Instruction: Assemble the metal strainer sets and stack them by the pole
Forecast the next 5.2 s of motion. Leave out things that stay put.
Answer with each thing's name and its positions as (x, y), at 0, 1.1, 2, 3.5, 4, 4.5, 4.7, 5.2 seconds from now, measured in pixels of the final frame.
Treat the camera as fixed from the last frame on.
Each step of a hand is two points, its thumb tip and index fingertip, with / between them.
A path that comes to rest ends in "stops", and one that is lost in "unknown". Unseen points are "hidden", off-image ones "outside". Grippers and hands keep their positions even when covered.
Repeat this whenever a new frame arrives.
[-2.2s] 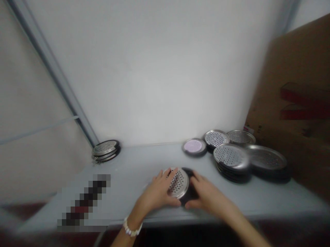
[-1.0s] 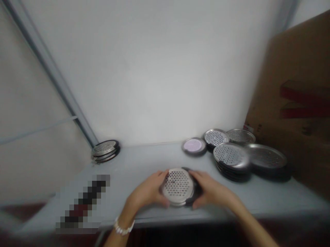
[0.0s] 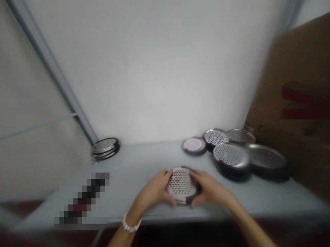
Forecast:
round black and perforated steel strainer set: (183, 185) (183, 184) (183, 184) (178, 174) (176, 174) (177, 175) (180, 175) (181, 177)
left hand: (178, 205)/(177, 173) (171, 195)/(176, 181) (171, 193)/(176, 185) (171, 186)/(169, 190) (167, 167)/(169, 183) (168, 166)/(169, 186) (172, 169)/(171, 190) (172, 174)/(164, 192)
right hand: (192, 210)/(185, 172) (198, 203)/(191, 171) (196, 202)/(188, 172) (192, 181)/(189, 163) (187, 181)/(185, 165) (190, 168)/(191, 173) (191, 167)/(191, 171) (193, 169)/(192, 166)

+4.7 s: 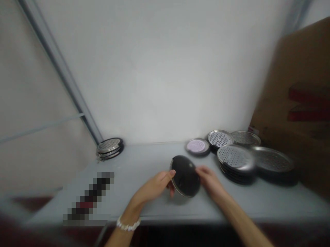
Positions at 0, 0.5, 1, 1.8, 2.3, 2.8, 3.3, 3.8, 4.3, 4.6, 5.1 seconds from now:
small metal wire clip: hidden hidden hidden hidden hidden hidden (154, 175) (176, 179) (182, 177) (183, 177) (186, 173)
left hand: (176, 170)/(175, 191) (175, 174)/(168, 192) (172, 177)/(167, 188) (148, 183)/(153, 180) (149, 182)/(153, 179) (146, 185)/(151, 182) (149, 178)/(155, 179) (182, 177)/(180, 174) (185, 175)/(184, 175) (188, 178)/(187, 180) (154, 175)/(156, 172)
right hand: (194, 169)/(195, 173) (196, 170)/(195, 168) (196, 173)/(196, 162) (199, 168)/(196, 163) (199, 168)/(196, 165) (198, 168)/(196, 167) (197, 169)/(194, 168) (183, 190)/(175, 186) (184, 181)/(184, 183) (186, 180)/(185, 183) (190, 177)/(189, 180)

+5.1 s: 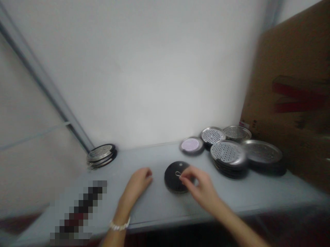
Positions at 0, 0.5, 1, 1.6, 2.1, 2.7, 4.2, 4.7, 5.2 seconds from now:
small metal wire clip: (178, 174) (179, 170) (181, 176) (181, 178) (184, 179) (185, 179) (183, 180) (182, 177) (181, 178)
small metal wire clip: hidden (154, 184) (160, 179) (179, 180) (182, 180) (182, 181) hidden hidden hidden
left hand: (149, 179)/(151, 176) (148, 185)/(151, 185) (156, 181)/(159, 181) (179, 182)/(181, 182) (184, 181)/(181, 182) (181, 184)/(184, 189) (179, 184)/(181, 188) (178, 181)/(180, 185) (177, 186)/(179, 189)
right hand: (182, 178)/(182, 181) (184, 174)/(178, 172) (182, 178)/(182, 181) (179, 180)/(177, 183) (181, 181)/(179, 184) (183, 180)/(183, 185) (181, 179)/(184, 184) (180, 175)/(181, 180) (182, 177)/(180, 181)

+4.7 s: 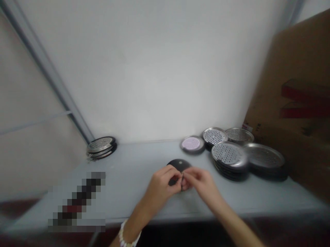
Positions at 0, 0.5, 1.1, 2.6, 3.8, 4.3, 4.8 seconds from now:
right hand: (181, 173)/(182, 178) (183, 175)/(180, 179) (184, 178)/(181, 183) (184, 173)/(184, 180) (182, 178)/(184, 187) (180, 178)/(182, 185) (180, 177)/(182, 185)

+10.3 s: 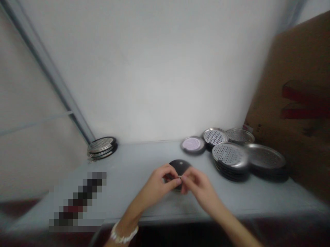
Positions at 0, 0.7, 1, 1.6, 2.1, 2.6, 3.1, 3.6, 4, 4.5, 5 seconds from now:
small metal wire clip: (180, 177) (178, 181) (178, 182) (178, 184) (176, 185) (176, 184) (181, 178) (183, 175) (182, 175) (184, 172) (184, 171)
left hand: (182, 180)/(179, 183) (179, 179)/(180, 183) (178, 180)/(178, 183) (174, 183)/(175, 187) (172, 182)/(174, 187) (173, 182)/(174, 187) (176, 179)/(182, 180) (175, 180)/(182, 179) (177, 179)/(181, 178) stops
right hand: (181, 175)/(183, 183) (178, 182)/(174, 175) (177, 185)/(178, 192) (182, 185)/(178, 189) (181, 186)/(178, 189) (181, 185)/(178, 188) (185, 179)/(182, 184) (186, 180)/(179, 178) (187, 179)/(182, 181) (189, 178)/(184, 180) (189, 177)/(184, 179)

